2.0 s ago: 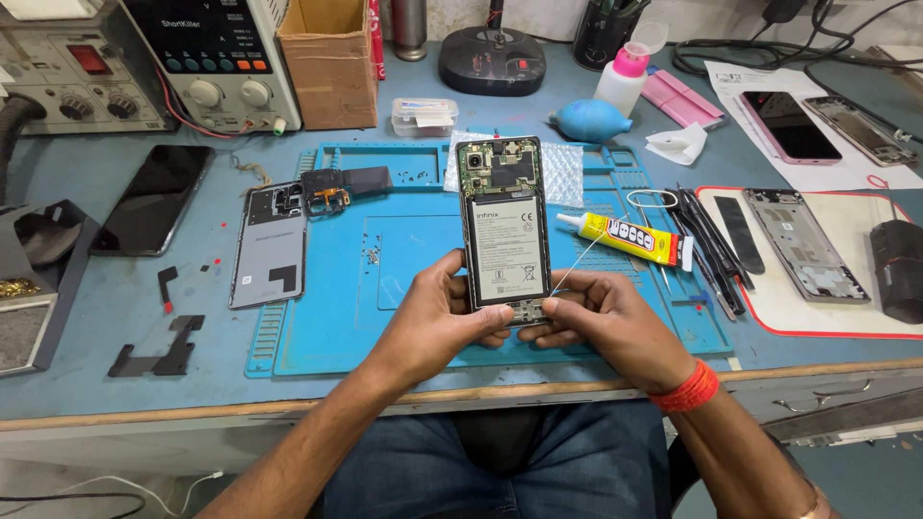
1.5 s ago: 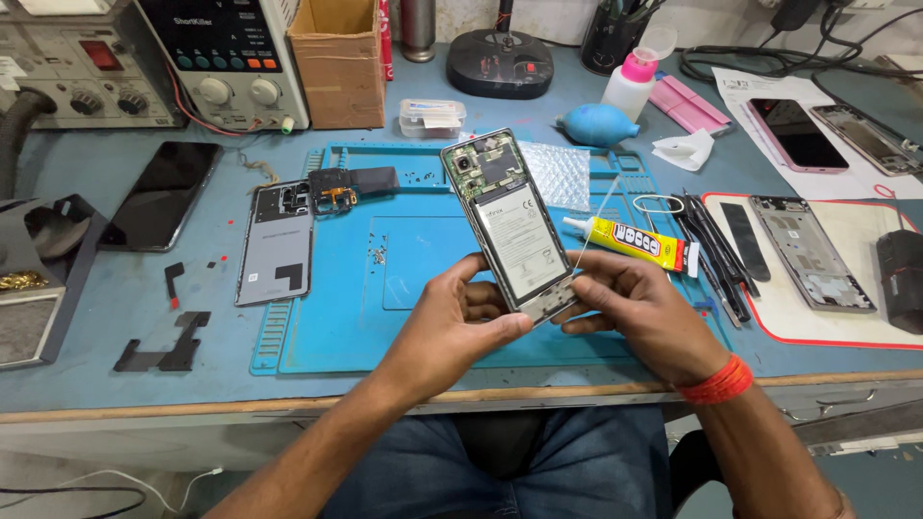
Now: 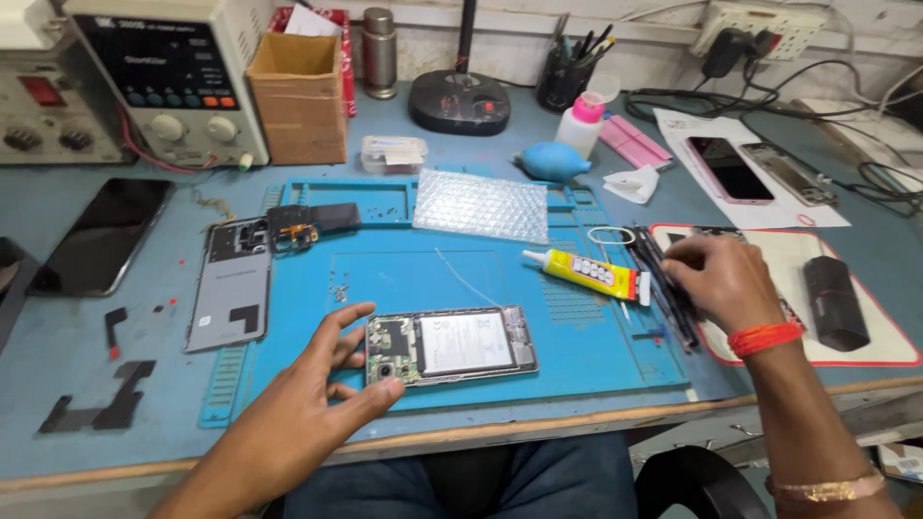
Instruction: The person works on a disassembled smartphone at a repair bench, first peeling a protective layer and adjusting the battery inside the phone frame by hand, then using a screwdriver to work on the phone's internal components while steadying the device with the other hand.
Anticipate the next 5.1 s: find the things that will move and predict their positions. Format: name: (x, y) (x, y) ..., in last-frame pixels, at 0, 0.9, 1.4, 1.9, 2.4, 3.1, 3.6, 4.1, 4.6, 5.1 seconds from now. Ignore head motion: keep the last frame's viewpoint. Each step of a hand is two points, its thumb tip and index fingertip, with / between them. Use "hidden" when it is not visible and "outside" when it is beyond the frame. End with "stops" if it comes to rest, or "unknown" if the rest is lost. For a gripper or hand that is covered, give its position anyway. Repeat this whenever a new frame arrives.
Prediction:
opened smartphone with exposed battery: (450, 346) (431, 341) stops
black precision screwdriver: hidden (756, 165) (630, 249) (713, 210) (561, 215) (558, 245) stops
yellow glue tube: (591, 272) (591, 272) (595, 248) (692, 249) (736, 227) stops
left hand: (396, 385)/(369, 317) (271, 280)/(271, 251) (311, 276)/(311, 268) (299, 288)/(299, 281) (302, 273)/(302, 267) (309, 256)/(302, 245) (305, 262)/(312, 249) (312, 265)/(298, 254) (413, 276)/(416, 273) (403, 277)/(406, 270)
right hand: (659, 267)/(665, 257) (750, 141)/(749, 156) (599, 276)/(628, 246) (676, 213)/(707, 226) (571, 192)/(554, 219) (565, 223)/(546, 248) stops

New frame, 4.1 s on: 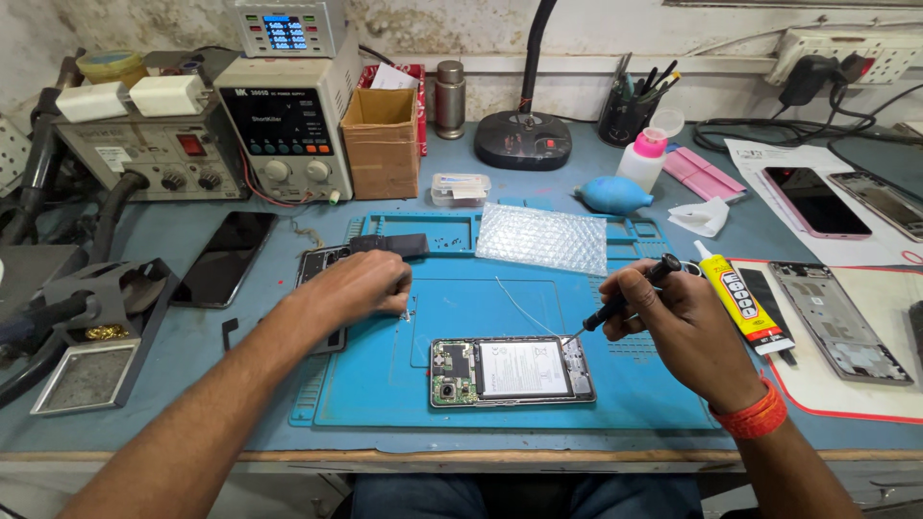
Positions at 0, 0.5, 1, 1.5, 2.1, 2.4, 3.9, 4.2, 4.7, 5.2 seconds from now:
black precision screwdriver: (622, 298) (617, 300) (617, 299) (628, 283) (629, 282) (630, 282) (599, 290) (598, 289) (603, 285) (602, 282)
tiny screw: hidden hidden hidden hidden (554, 326) (558, 326) (576, 344) hidden hidden hidden
left hand: (406, 306)/(395, 297) (489, 315)/(490, 312) (481, 316)/(483, 310) (490, 307)/(486, 299) (556, 339)/(560, 286) (559, 337)/(563, 290) (546, 389)/(579, 370) (551, 392)/(586, 374) (551, 393)/(586, 372) (558, 390)/(586, 373)
right hand: (627, 276)/(609, 297) (624, 275)/(604, 296) (626, 274)/(605, 295) (631, 280)/(633, 256) (633, 282)/(656, 232) (634, 288)/(654, 232) (593, 291)/(586, 244) (581, 290)/(580, 254) (593, 276)/(614, 239) (595, 283)/(615, 247)

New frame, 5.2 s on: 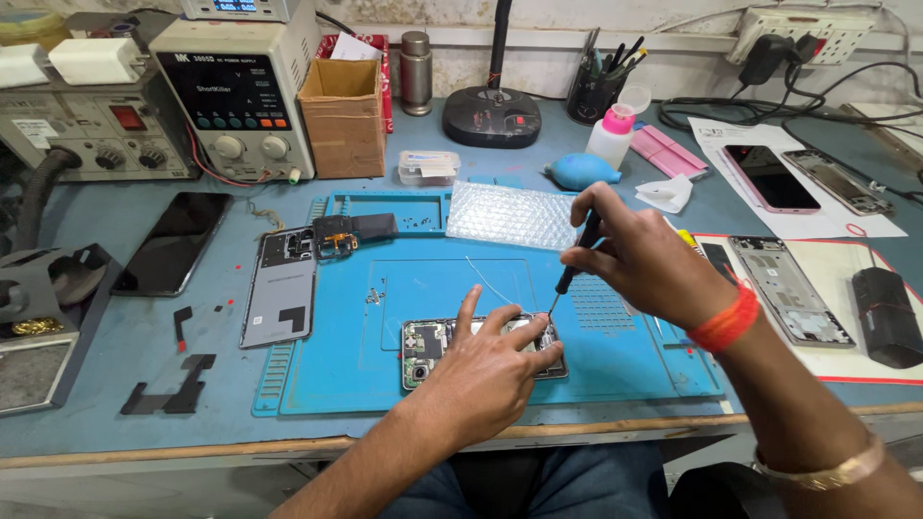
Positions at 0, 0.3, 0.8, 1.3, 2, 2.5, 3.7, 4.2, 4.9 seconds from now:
black precision screwdriver: (575, 259) (574, 260) (574, 262) (577, 264) (580, 258) (583, 257) (565, 265) (569, 262) (601, 244)
left hand: (532, 368)/(559, 351) (530, 371)/(557, 351) (516, 377)/(553, 353) (464, 300)/(459, 299) (508, 300)/(510, 287) (526, 315)/(531, 274) (512, 320)/(544, 274) (525, 312)/(535, 280) (539, 291)/(534, 288)
right hand: (568, 260)/(588, 223) (565, 258)/(585, 224) (562, 260)/(572, 228) (569, 265)/(575, 228) (577, 258)/(595, 213) (583, 256)/(602, 214) (562, 265)/(566, 224) (568, 264)/(567, 224) (610, 246)/(624, 191)

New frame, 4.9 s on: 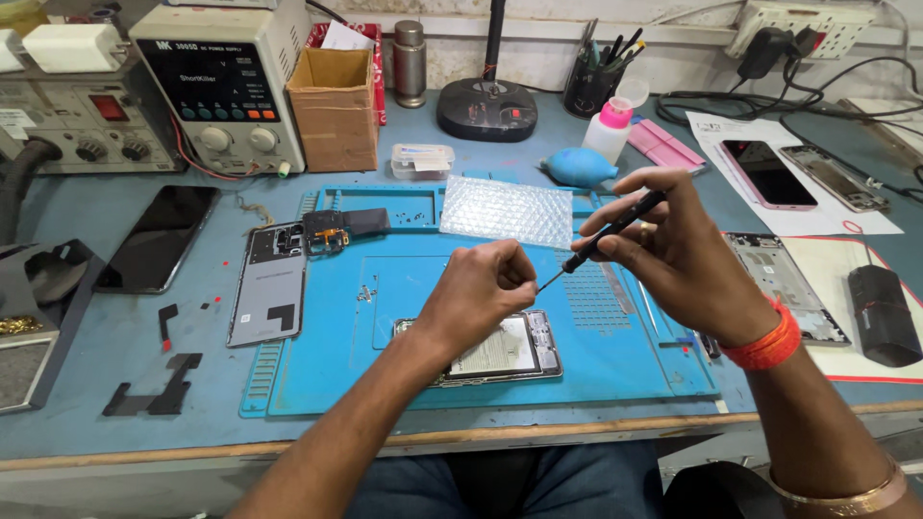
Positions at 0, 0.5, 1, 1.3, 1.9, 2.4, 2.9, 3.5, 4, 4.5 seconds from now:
black precision screwdriver: (598, 241) (597, 241) (586, 282) (582, 282) (578, 276) (575, 278) stops
tiny screw: (535, 293) (532, 296) (551, 333) hidden hidden hidden hidden hidden hidden hidden
left hand: (534, 288)/(529, 285) (536, 307)/(532, 266) (527, 341)/(558, 292) (511, 345)/(556, 288) (506, 344)/(544, 293) (437, 287)/(441, 281) (462, 299)/(460, 289) (463, 296)/(463, 288) (480, 295)/(478, 288) (518, 319)/(524, 289)
right hand: (608, 243)/(622, 186) (604, 247)/(621, 191) (587, 284)/(592, 234) (581, 287)/(585, 238) (589, 284)/(593, 241) (560, 273)/(569, 234) (568, 275)/(576, 241) (564, 283)/(564, 254) (570, 281)/(590, 247) (566, 285)/(576, 250)

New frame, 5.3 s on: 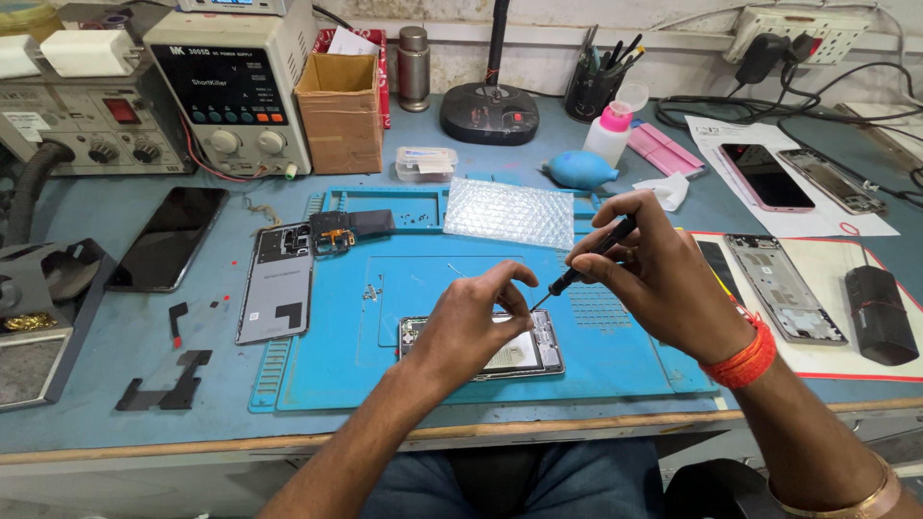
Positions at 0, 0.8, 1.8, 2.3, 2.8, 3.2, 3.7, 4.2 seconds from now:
black precision screwdriver: (584, 262) (594, 264) (594, 326) (589, 326) (593, 314) (585, 320) stops
left hand: (531, 323)/(535, 287) (538, 322)/(537, 287) (535, 376)/(566, 335) (507, 350)/(525, 324) (379, 270)/(384, 263) (374, 278)/(376, 269) (379, 281)/(377, 271) (371, 285)/(367, 282)
right hand: (581, 261)/(605, 221) (599, 260)/(621, 218) (598, 335)/(591, 301) (580, 335)/(581, 306) (591, 318)/(612, 282) (576, 328)/(583, 296) (582, 325)/(593, 292) (586, 331)/(595, 295)

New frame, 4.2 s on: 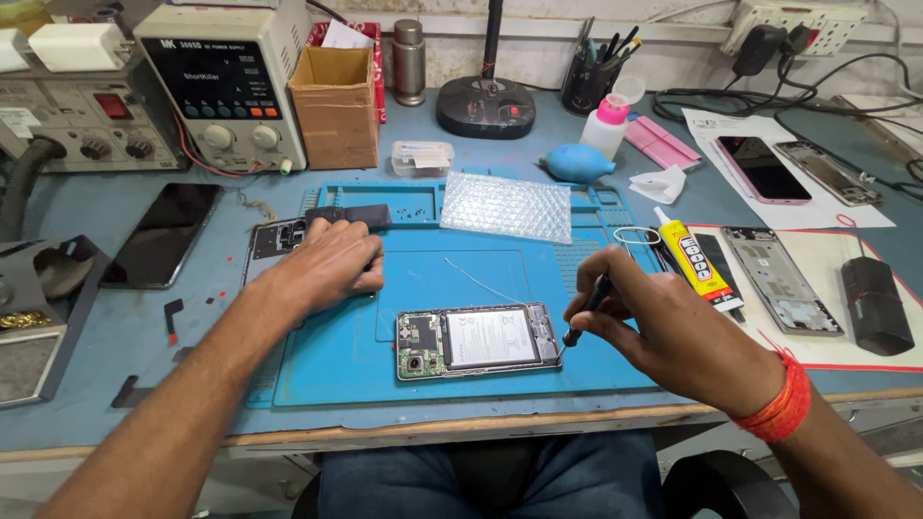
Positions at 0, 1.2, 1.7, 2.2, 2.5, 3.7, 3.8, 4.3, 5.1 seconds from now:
black precision screwdriver: (583, 319) (587, 313) (585, 313) (588, 312) (594, 295) (589, 283) (592, 284) (589, 287) (566, 299)
left hand: (367, 280)/(363, 277) (511, 336)/(519, 321) (502, 326)/(526, 315) (509, 344)/(523, 317) (504, 340)/(519, 307) (524, 345)/(521, 330) (527, 348)/(526, 330) (528, 341)/(538, 332) (505, 351)/(526, 327)
right hand: (583, 324)/(592, 287) (585, 315)/(600, 276) (577, 311)/(582, 281) (582, 311)/(600, 274) (588, 298)/(608, 253) (591, 285)/(616, 245) (592, 288)/(617, 244) (592, 294)/(609, 255) (571, 301)/(561, 271)

